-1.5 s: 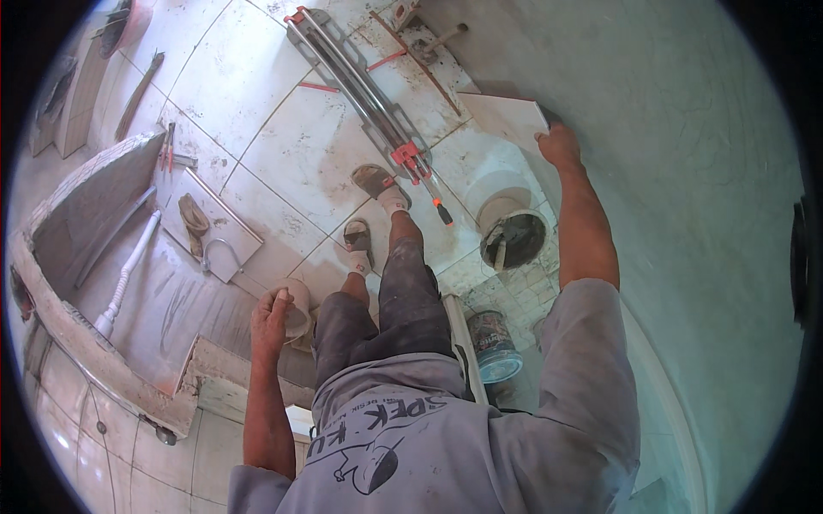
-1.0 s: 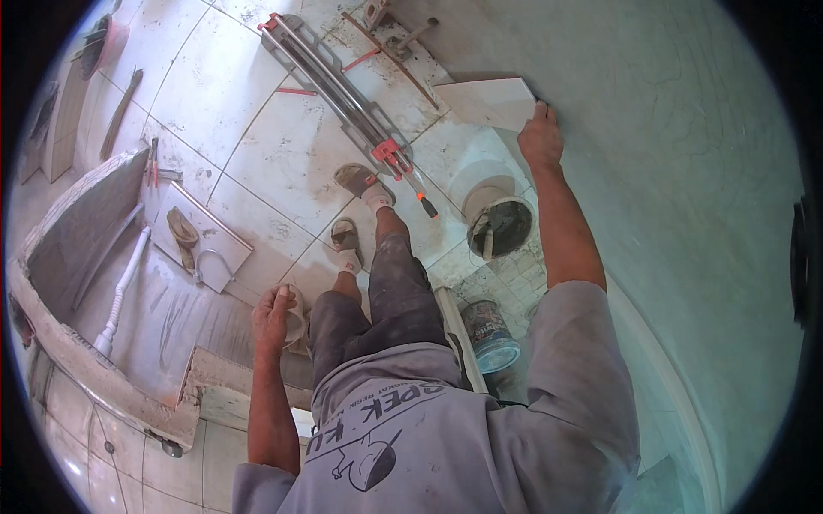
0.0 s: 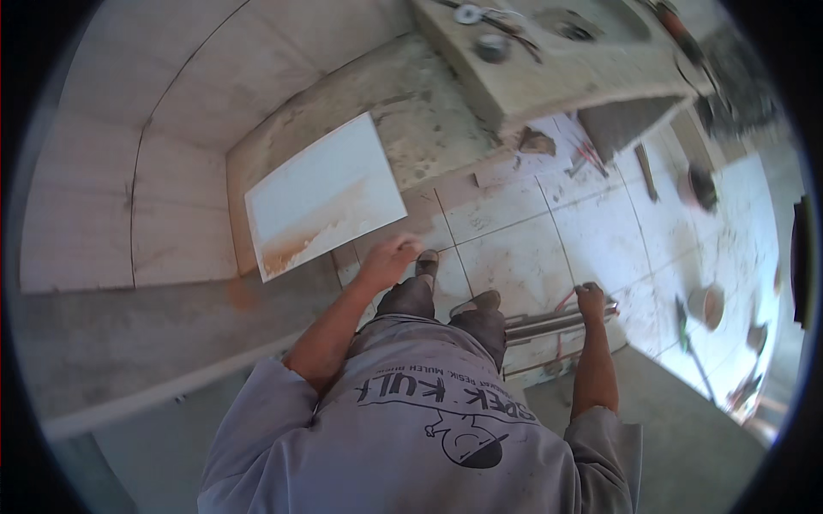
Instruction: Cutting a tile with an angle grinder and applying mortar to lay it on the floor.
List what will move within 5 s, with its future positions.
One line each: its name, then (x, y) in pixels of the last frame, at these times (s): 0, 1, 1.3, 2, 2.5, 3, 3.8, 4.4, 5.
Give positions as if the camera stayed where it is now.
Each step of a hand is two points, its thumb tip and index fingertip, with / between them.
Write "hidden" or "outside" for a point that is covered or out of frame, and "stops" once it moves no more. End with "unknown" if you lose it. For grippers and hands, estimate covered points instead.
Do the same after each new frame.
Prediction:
large white tile with orange dust stain: (324, 197) (288, 187) (284, 187) (273, 185) (274, 166) (264, 136) (309, 179) (339, 192) (348, 146)
left hand: (417, 248)/(417, 242) (276, 255)/(267, 254) (277, 267)/(273, 263) (271, 233)/(264, 234) (289, 161)/(289, 163) (275, 141)/(279, 153) (291, 191)/(300, 214) (305, 205)/(315, 231) (328, 171)/(334, 193)
right hand: (579, 286)/(584, 286) (416, 218)/(418, 227) (399, 222)/(399, 227) (406, 210)/(409, 219) (393, 168)/(392, 177) (356, 124)/(359, 127) (415, 104)/(419, 108) (432, 146)/(434, 144) (456, 170)/(456, 179)

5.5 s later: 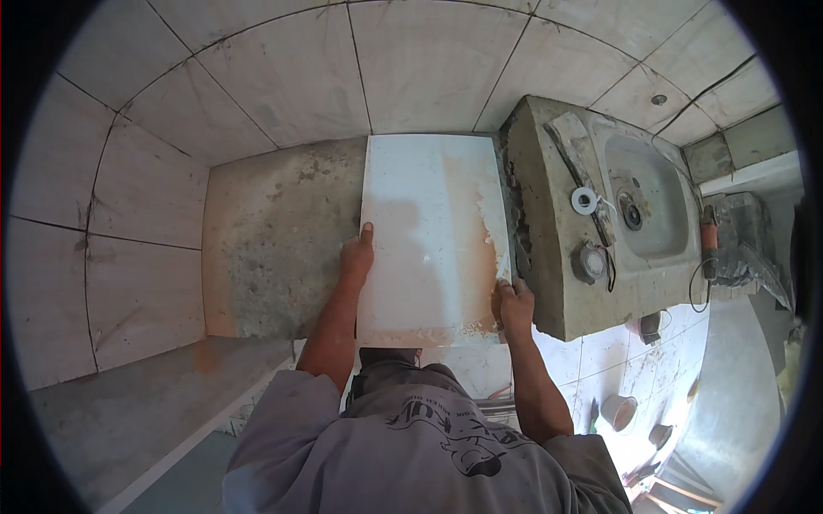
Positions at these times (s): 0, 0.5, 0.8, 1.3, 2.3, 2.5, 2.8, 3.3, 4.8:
left hand: (369, 225)/(368, 251) (371, 226)/(376, 250) (375, 223)/(378, 249) (370, 239)/(364, 246) (391, 333)/(399, 337) (385, 336)/(391, 340) (386, 333)/(391, 338) (391, 334)/(396, 336) (385, 332)/(391, 336)
right hand: (505, 282)/(501, 290) (496, 320)/(512, 300) (499, 349)/(498, 351) (506, 323)/(496, 321) (508, 316)/(499, 323) (500, 316)/(492, 324) (504, 318)/(493, 324) (510, 317)/(502, 323) (505, 319)/(500, 319)

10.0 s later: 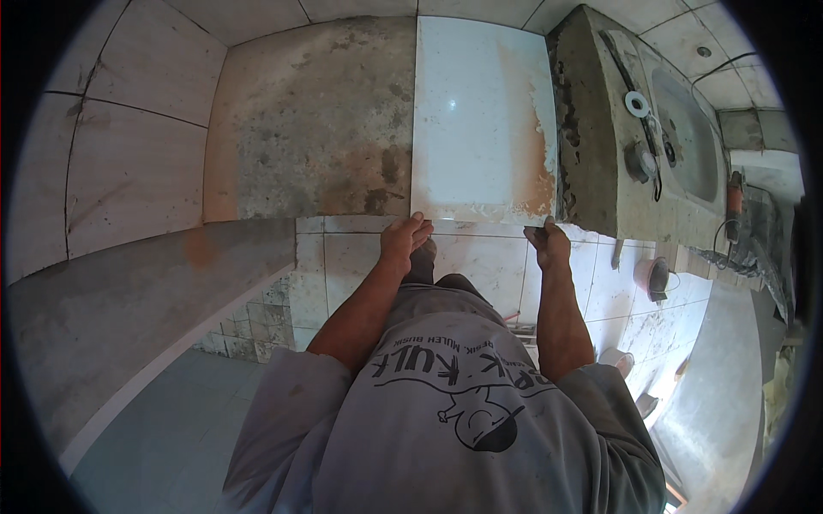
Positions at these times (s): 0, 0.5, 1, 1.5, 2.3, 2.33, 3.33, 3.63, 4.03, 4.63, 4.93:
left hand: (420, 215)/(422, 220) (419, 214)/(422, 220) (416, 213)/(420, 219) (420, 213)/(423, 220) (417, 215)/(419, 223) (416, 215)/(418, 223) (404, 212)/(421, 220) (404, 211)/(419, 219) (397, 217)/(412, 220) (412, 210)/(415, 216) (412, 213)/(417, 219)

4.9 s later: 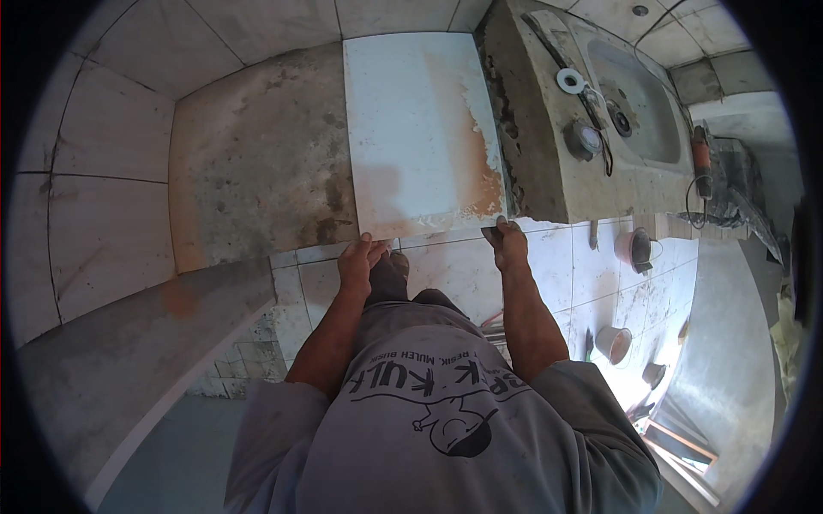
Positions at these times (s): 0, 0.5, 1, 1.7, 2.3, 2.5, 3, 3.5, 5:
right hand: (500, 220)/(495, 218) (505, 218)/(499, 219) (510, 214)/(504, 217) (505, 215)/(501, 218) (504, 218)/(499, 222) (510, 218)/(501, 222) (499, 214)/(493, 217) (504, 216)/(497, 215) (493, 237)/(485, 249)

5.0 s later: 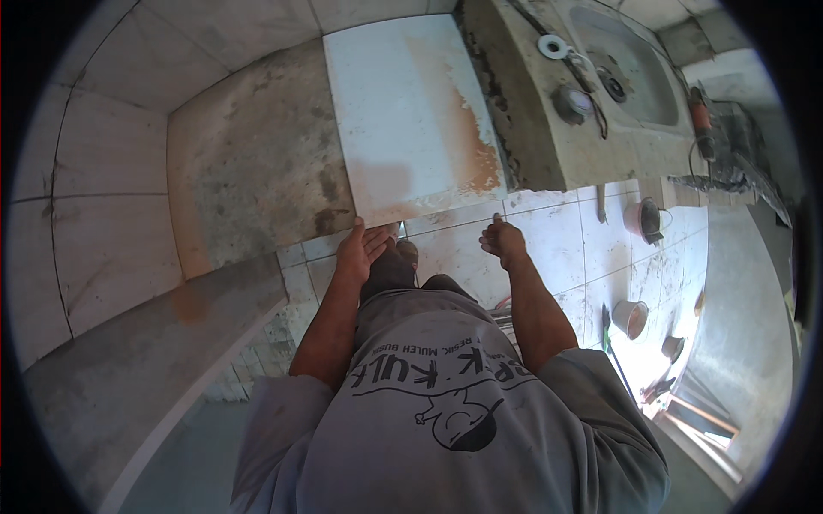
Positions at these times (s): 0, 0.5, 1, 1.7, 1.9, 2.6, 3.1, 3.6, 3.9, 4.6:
large white tile with orange dust stain: (411, 116) (412, 117) (412, 117) (412, 117) (412, 117) (412, 117) (397, 127) (384, 132) (374, 140) (294, 173)
left hand: (358, 218)/(376, 226) (352, 227)/(360, 238) (359, 198)/(353, 192) (325, 213)/(331, 216) (323, 209)/(327, 211) (331, 202)/(333, 206) (325, 166)/(327, 179) (307, 162)/(310, 175) (300, 171)/(306, 185) (229, 225)/(241, 236)
right hand: (495, 215)/(489, 228) (477, 243)/(477, 255) (481, 269)/(478, 280) (443, 258)/(447, 268) (438, 257)/(441, 267) (480, 195)/(473, 205) (450, 203)/(443, 208) (434, 222)/(419, 225) (452, 215)/(446, 222) (360, 240)/(363, 238)

